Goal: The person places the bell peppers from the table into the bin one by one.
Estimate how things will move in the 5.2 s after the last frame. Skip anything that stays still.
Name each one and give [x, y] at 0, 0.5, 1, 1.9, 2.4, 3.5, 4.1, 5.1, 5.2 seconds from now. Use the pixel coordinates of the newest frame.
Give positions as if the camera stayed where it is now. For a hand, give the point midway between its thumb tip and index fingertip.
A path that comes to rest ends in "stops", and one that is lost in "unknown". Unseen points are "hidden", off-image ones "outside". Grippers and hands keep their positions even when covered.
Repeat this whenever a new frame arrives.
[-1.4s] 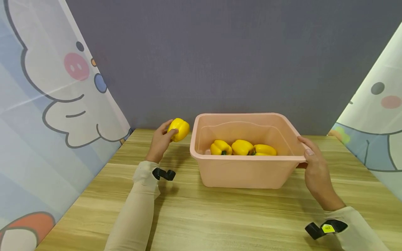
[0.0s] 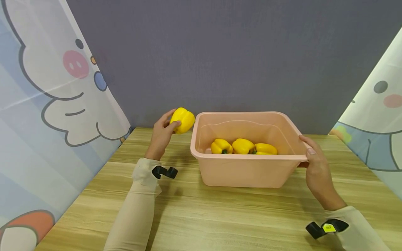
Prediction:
yellow bell pepper: [183, 121] [185, 117] [190, 116] [201, 119] [204, 122] [208, 123] [212, 122] stops
left hand: [175, 114] [177, 110] [182, 109] [195, 112] [198, 115] [203, 115] [210, 114] [213, 111] [212, 111]

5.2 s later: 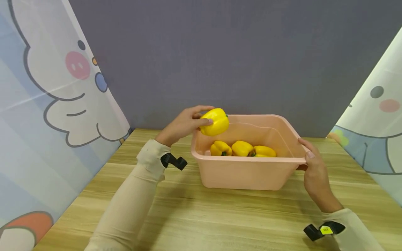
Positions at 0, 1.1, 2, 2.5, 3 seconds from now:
yellow bell pepper: [215, 122] [221, 124] [231, 122] [233, 124] [235, 125]
left hand: [214, 114] [222, 116] [233, 113] [235, 117] [239, 117]

